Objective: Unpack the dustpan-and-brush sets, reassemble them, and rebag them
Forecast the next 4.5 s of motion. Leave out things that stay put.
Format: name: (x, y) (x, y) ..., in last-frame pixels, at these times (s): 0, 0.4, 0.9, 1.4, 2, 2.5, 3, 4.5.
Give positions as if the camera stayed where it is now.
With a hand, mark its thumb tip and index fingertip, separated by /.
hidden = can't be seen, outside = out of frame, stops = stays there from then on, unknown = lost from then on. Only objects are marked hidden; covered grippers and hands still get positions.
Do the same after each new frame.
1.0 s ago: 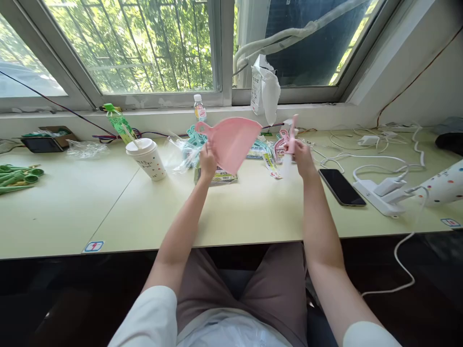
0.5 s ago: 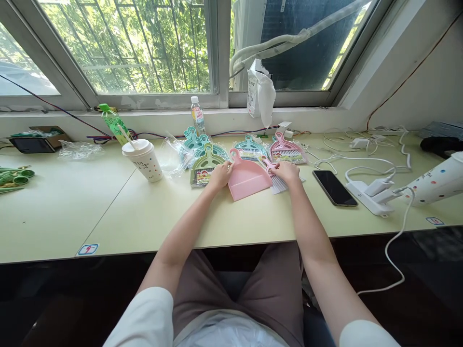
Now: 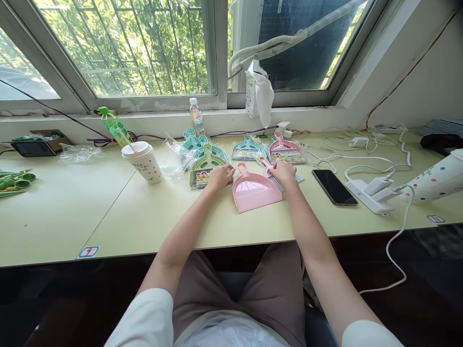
pink dustpan: (255, 191) (255, 191) (251, 202) (251, 202) (254, 201) (257, 203) (268, 193) (269, 193)
pink hand brush: (276, 177) (273, 166) (262, 186) (258, 184) (260, 190) (261, 192) (268, 187) (273, 189)
left hand: (234, 169)/(233, 170) (233, 174)/(235, 173) (240, 173)/(237, 174) (241, 178)/(238, 183) (234, 171)/(241, 164) (234, 177)/(242, 173) (246, 182)/(249, 174) (243, 182)/(250, 180)
right hand: (270, 170)/(274, 168) (271, 156)/(275, 157) (254, 178)/(258, 178) (250, 170)/(253, 171) (250, 179)/(254, 178) (250, 180)/(253, 178) (257, 177)/(254, 174) (258, 184)/(258, 182)

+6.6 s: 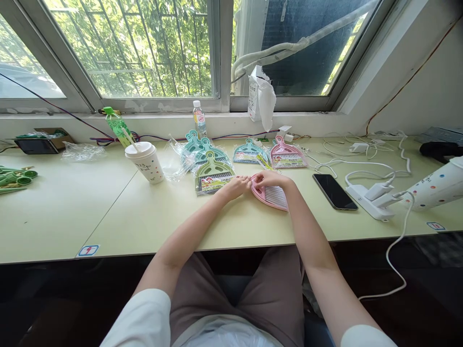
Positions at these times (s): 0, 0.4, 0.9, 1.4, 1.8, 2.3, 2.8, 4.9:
pink dustpan: (271, 196) (268, 194) (265, 194) (267, 194) (268, 194) (264, 193) (249, 184) (239, 163)
pink hand brush: (273, 193) (270, 192) (267, 192) (269, 192) (270, 192) (266, 191) (249, 185) (239, 165)
left hand: (244, 185)/(250, 184) (247, 182)/(255, 179) (244, 181)/(249, 180) (243, 182)/(246, 183) (243, 183)/(248, 184) (244, 180)/(251, 180) (235, 163)/(235, 165) (230, 162)/(230, 158)
right hand: (257, 188)/(260, 191) (254, 182)/(255, 184) (250, 183)/(255, 184) (249, 184)/(253, 185) (250, 185)/(253, 185) (251, 182)/(252, 182) (243, 170)/(244, 171) (251, 173)/(249, 168)

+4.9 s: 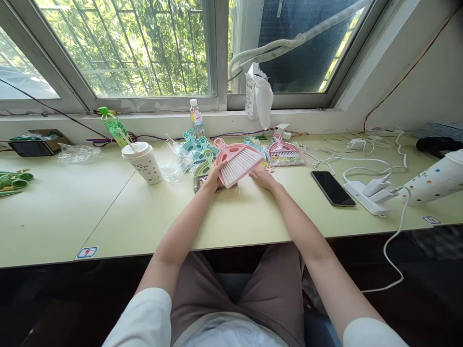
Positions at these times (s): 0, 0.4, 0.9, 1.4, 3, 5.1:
pink dustpan: (237, 162) (230, 158) (232, 158) (233, 159) (256, 175) (240, 157)
pink hand brush: (237, 164) (231, 159) (233, 159) (233, 160) (256, 177) (241, 157)
colorful paper label: (265, 165) (257, 161) (249, 170) (249, 175) hidden (258, 162)
left hand: (228, 161)/(228, 157) (221, 158)/(220, 156) (224, 160)/(222, 157) (221, 155)/(221, 154) (254, 170)/(255, 164) (245, 168)/(235, 160)
right hand: (249, 172)/(247, 167) (254, 170)/(251, 163) (250, 175)/(247, 167) (251, 179)/(252, 175) (256, 149)/(254, 152) (252, 156)/(255, 165)

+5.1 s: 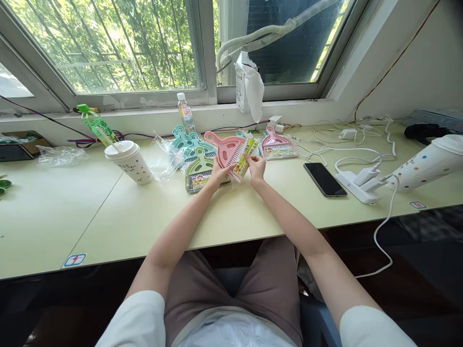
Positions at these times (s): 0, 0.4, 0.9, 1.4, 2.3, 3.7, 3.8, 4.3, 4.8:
clear plastic bag: (166, 157) (166, 157) (166, 157) (168, 155) (198, 157) (216, 134) (215, 135) (238, 139) (239, 142)
left hand: (237, 164)/(227, 155) (231, 162)/(221, 151) (212, 150)/(215, 151) (186, 162)/(187, 154) (207, 157)/(204, 154) (205, 148)/(198, 143) (208, 149)/(202, 143) (232, 156)/(234, 153) (242, 167)/(236, 157)
right hand: (244, 151)/(247, 160) (242, 153)/(251, 147) (241, 158)/(241, 157) (242, 160)/(241, 158) (247, 158)/(247, 157) (243, 157)/(243, 155) (242, 156)/(243, 155) (246, 156)/(247, 155) (245, 157)/(248, 157)

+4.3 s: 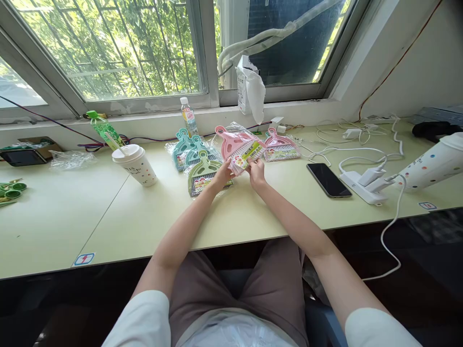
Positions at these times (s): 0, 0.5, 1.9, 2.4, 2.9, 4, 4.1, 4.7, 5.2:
pink dustpan: (239, 148) (240, 151) (242, 148) (245, 151) (245, 146) (242, 146) (241, 146) (241, 148) (249, 146)
pink hand brush: (238, 147) (239, 150) (242, 148) (245, 151) (245, 147) (241, 145) (240, 146) (241, 147) (249, 145)
clear plastic bag: (239, 141) (241, 144) (244, 144) (246, 147) (246, 143) (243, 143) (242, 144) (243, 145) (250, 146)
left hand: (234, 158)/(236, 155) (244, 169)/(238, 159) (241, 168)/(231, 156) (242, 169)/(233, 155) (240, 170)/(231, 153) (233, 167)/(240, 163) (233, 167)/(239, 163) (230, 168)/(233, 156) (239, 174)/(249, 166)
right hand: (248, 158)/(249, 156) (247, 159)/(250, 158) (256, 154)/(258, 154) (257, 156)/(258, 157) (260, 151)/(257, 153) (246, 158)/(253, 152) (246, 158)/(254, 152) (247, 159)/(254, 153) (252, 157)/(260, 151)

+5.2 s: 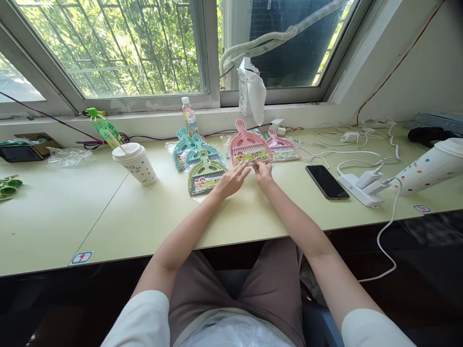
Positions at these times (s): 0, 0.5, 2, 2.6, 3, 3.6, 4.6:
pink dustpan: (250, 147) (240, 149) (235, 153) (237, 157) (236, 155) (233, 154) (228, 150)
pink hand brush: (249, 146) (239, 148) (234, 152) (237, 156) (236, 154) (233, 153) (228, 149)
colorful paper label: (250, 156) (245, 158) (238, 162) (238, 165) (238, 164) (234, 163) (230, 160)
clear plastic bag: (250, 147) (241, 147) (236, 153) (238, 157) (238, 155) (234, 154) (230, 150)
left hand: (239, 175)/(249, 167) (234, 161)/(228, 152) (229, 167)/(230, 165) (224, 157)/(222, 153) unknown
right hand: (252, 158)/(260, 152) (246, 160)/(252, 153) (251, 155)/(252, 157) (251, 155)/(254, 151) (252, 152)/(254, 150) (241, 165)/(250, 150) (241, 162)/(241, 153)

